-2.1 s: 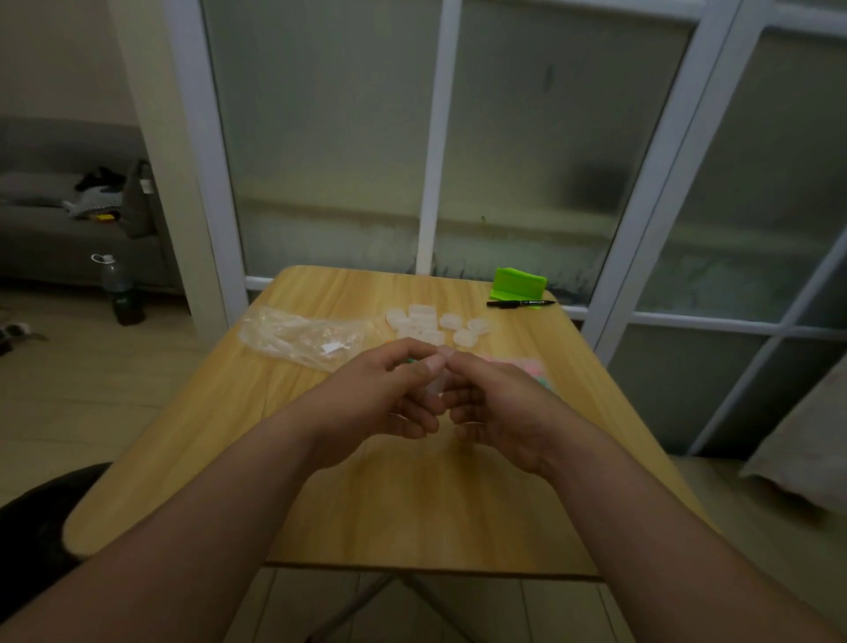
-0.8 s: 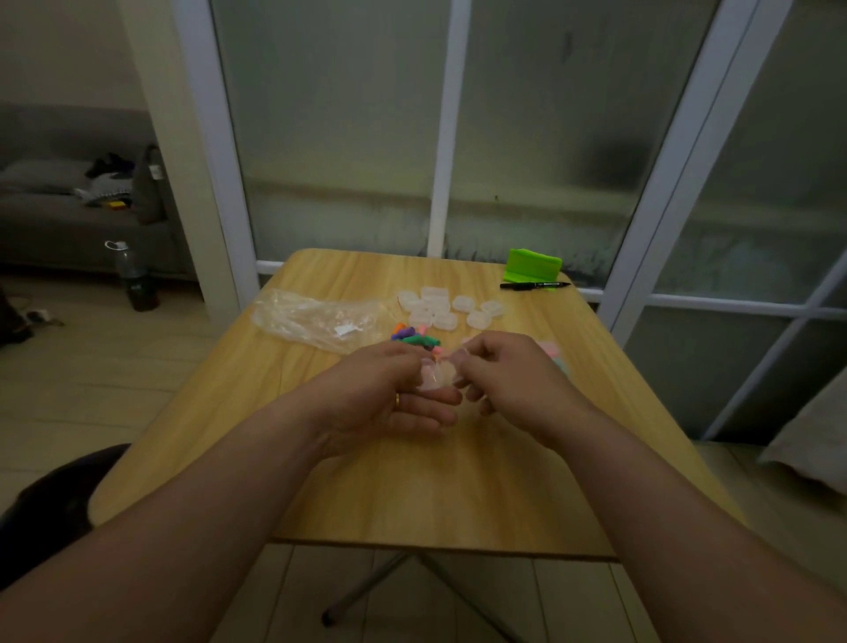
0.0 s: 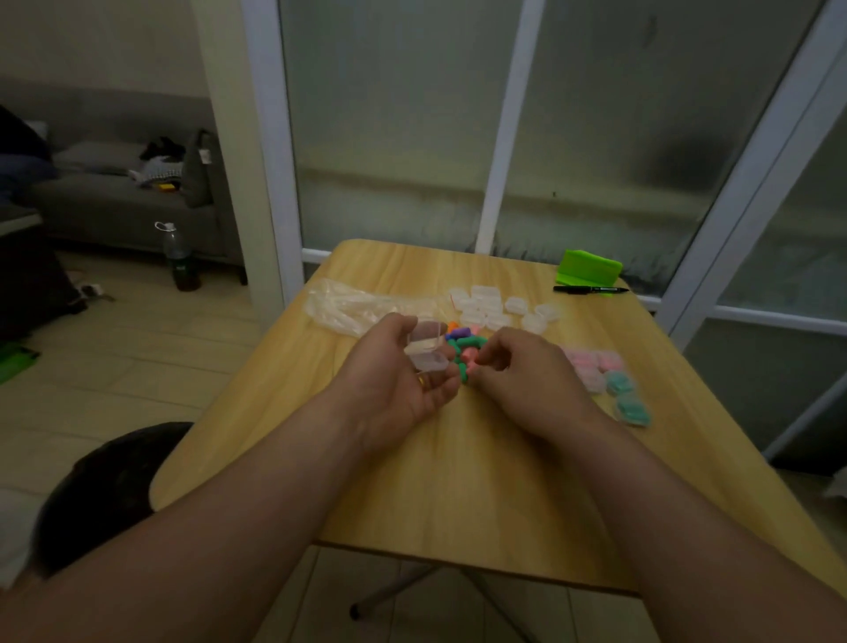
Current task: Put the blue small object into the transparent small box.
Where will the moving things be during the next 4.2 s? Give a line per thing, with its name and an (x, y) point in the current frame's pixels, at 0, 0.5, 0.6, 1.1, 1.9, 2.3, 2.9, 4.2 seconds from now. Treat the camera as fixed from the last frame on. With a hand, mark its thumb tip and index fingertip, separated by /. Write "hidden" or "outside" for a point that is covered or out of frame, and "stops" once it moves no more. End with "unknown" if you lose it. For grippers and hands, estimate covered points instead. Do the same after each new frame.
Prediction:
small clear plastic box: (426, 354) (433, 369) (436, 367) (451, 372) (431, 361) (434, 363) (454, 373) (459, 365)
pink foam earplug: (471, 365) (474, 363) (472, 355) (451, 382) (429, 373) (431, 375) (452, 387) hidden
pink foam earplug: (470, 354) (470, 354) (470, 355) (472, 359) (474, 366) (483, 360) (451, 370) hidden
left hand: (421, 329)/(452, 336) (423, 328)/(457, 351) (424, 325)/(460, 349) (437, 322)/(481, 343) (409, 311)/(453, 338) (415, 311)/(454, 343) (448, 324)/(484, 341) (466, 361)/(491, 346)
right hand: (472, 368)/(480, 364) (475, 363)/(481, 363) (478, 350)/(483, 350) (448, 376)/(450, 376) (474, 358)/(487, 369) (491, 362)/(496, 369) (460, 370)/(462, 368) (454, 374)/(464, 321)

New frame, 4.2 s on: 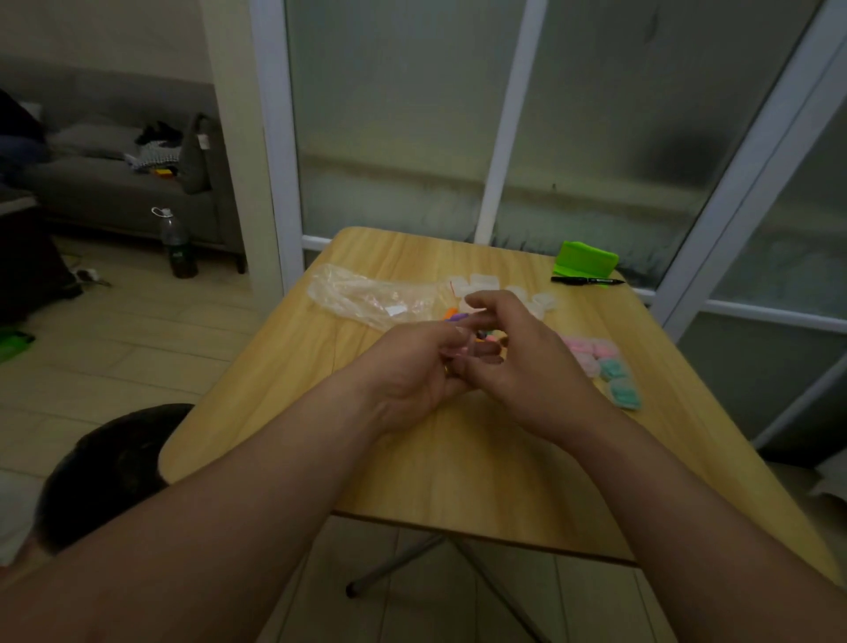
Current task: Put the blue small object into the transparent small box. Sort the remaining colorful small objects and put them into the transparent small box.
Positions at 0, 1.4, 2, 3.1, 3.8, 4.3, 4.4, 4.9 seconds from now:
small clear plastic box: (458, 350) (593, 373) (583, 387) (601, 399) hidden hidden hidden hidden
small clear plastic box: (532, 312) (532, 312) (532, 312) (528, 313) (488, 324) (470, 350) (469, 350) (469, 366)
left hand: (466, 344)/(490, 331) (521, 339)/(532, 329) (522, 338)/(521, 323) (451, 251)/(462, 273) (483, 316)/(494, 322) (476, 346)/(477, 336) (478, 349)/(477, 336) (477, 367)/(478, 351)
right hand: (455, 356)/(465, 305) (595, 385)/(595, 361) (587, 388)/(585, 364) (521, 313)/(525, 300) (475, 331)/(483, 301) (476, 336)/(474, 346) (473, 337)/(474, 349) (468, 350)/(473, 359)

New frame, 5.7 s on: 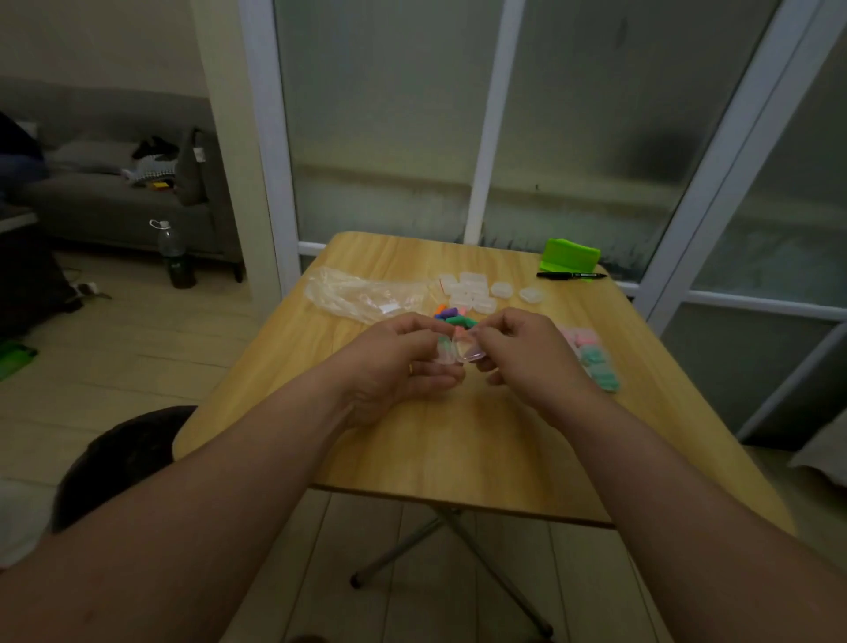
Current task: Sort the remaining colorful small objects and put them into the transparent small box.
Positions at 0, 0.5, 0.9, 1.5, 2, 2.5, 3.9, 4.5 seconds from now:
small clear plastic box: (458, 349) (441, 371) (395, 337) (402, 331) (406, 335) stops
green foam earplug: hidden hidden (439, 338) (439, 338) (453, 322) (463, 326) (402, 343) (408, 346)
green foam earplug: (447, 348) (447, 348) (447, 348) (447, 348) (447, 348) (447, 348) (439, 338) (444, 329)
left hand: (439, 354)/(453, 336) (462, 347)/(478, 357) (394, 302)/(424, 319) (397, 293)/(432, 313) (404, 299)/(440, 320) (408, 301)/(442, 322) (395, 296)/(431, 312) (401, 300)/(437, 319)
right hand: (470, 331)/(473, 339) (453, 326)/(440, 332) (498, 306)/(489, 301) (461, 323)/(467, 321) (456, 323)/(457, 314) (467, 334)/(473, 329) (439, 341)/(452, 339) (457, 328)/(461, 331)

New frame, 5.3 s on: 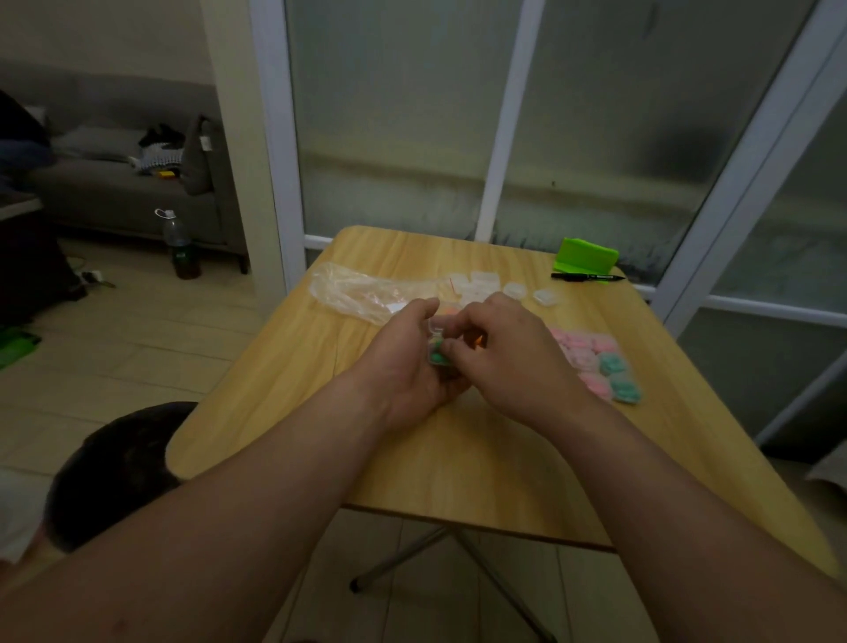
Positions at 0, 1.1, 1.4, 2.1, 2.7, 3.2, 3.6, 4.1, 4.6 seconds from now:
small clear plastic box: (441, 349) (453, 344) (480, 349) (599, 330) (561, 370) (557, 383) stops
small clear plastic box: hidden hidden hidden (499, 307) (499, 307) (499, 307) (499, 307) (503, 294) (488, 321)
green foam earplug: (438, 359) hidden hidden (596, 331) (559, 376) (556, 385) (556, 385) (556, 385) hidden
green foam earplug: (439, 345) hidden hidden (597, 325) (558, 370) (558, 377) (558, 383) (558, 383) hidden
left hand: (437, 307)/(481, 325) (465, 338)/(482, 332) (489, 349)/(503, 341) (496, 322)/(502, 324) (491, 319)/(494, 319) (472, 295)/(478, 298) (424, 257)/(442, 263) (437, 262)/(449, 266) (486, 309)/(498, 324)
right hand: (445, 340)/(446, 330) (454, 362)/(468, 300) (485, 371)/(488, 322) (588, 341)/(598, 310) (551, 379)/(546, 348) (552, 361)/(551, 336) (509, 309)/(511, 288) (495, 307)/(500, 283) (478, 325)/(484, 304)

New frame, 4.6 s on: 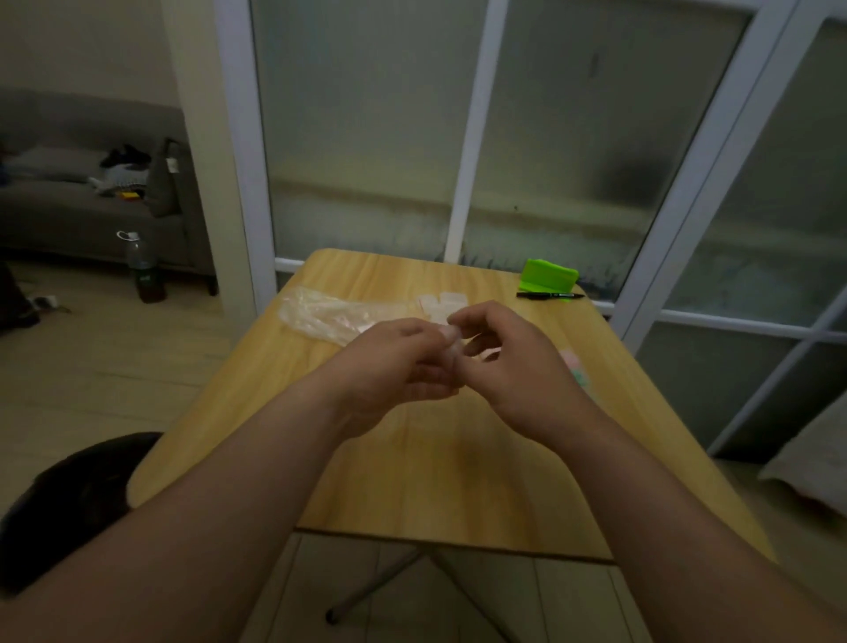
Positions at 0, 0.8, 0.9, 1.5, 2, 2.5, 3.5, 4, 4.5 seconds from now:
small clear plastic box: (451, 345) (444, 367) (441, 369) (445, 374) (447, 375) (414, 375) (394, 361) (419, 373) (414, 369)
pink foam earplug: (451, 377) (451, 377) (451, 377) (451, 377) (451, 377) (451, 377) (447, 362) (421, 374) (414, 379)
left hand: (451, 333)/(463, 346) (449, 379)/(449, 359) (449, 385)/(447, 361) (447, 387)/(447, 370) (439, 383)/(445, 362) (423, 331)/(452, 361) (386, 318)/(427, 344) (415, 327)/(456, 352) (407, 324)/(446, 352)
right hand: (444, 348)/(449, 327) (443, 361)/(451, 364) (441, 365)/(450, 367) (441, 372)/(450, 369) (468, 360)/(464, 356) (468, 321)/(457, 325) (449, 360)/(452, 359) (422, 376)/(425, 374) (463, 344)/(456, 341)

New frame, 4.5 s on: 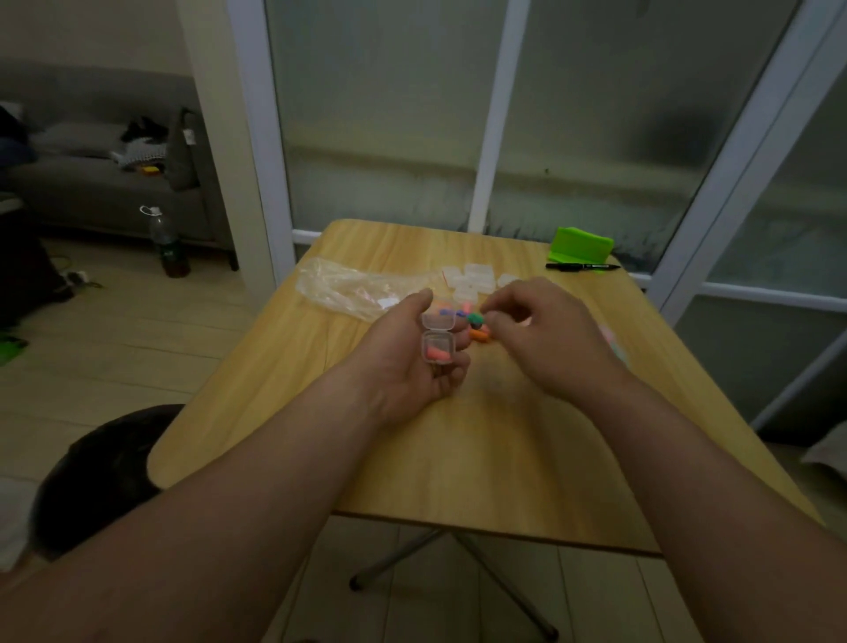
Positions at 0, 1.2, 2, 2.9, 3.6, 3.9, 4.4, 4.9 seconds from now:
small clear plastic box: (438, 343) (442, 334) (452, 342) (464, 338) (457, 346) (478, 340) (524, 351) (524, 371)
pink foam earplug: (438, 354) (439, 346) (450, 353) hidden hidden hidden (521, 357) (524, 375)
pink foam earplug: hidden (475, 302) (454, 342) hidden hidden hidden (523, 351) (525, 369)
left hand: (430, 295)/(472, 324) (430, 286)/(472, 316) (446, 293)/(481, 324) (470, 335)/(490, 324) (458, 350)/(484, 337) (488, 335)/(504, 331) (468, 308)/(471, 309) (472, 294)/(477, 298)
right hand: (490, 316)/(483, 313) (477, 303)/(478, 298) (482, 307)/(477, 303) (457, 341)/(467, 300) (450, 348)/(453, 332) (479, 341)/(476, 322) (517, 361)/(516, 335) (531, 347)/(536, 327)

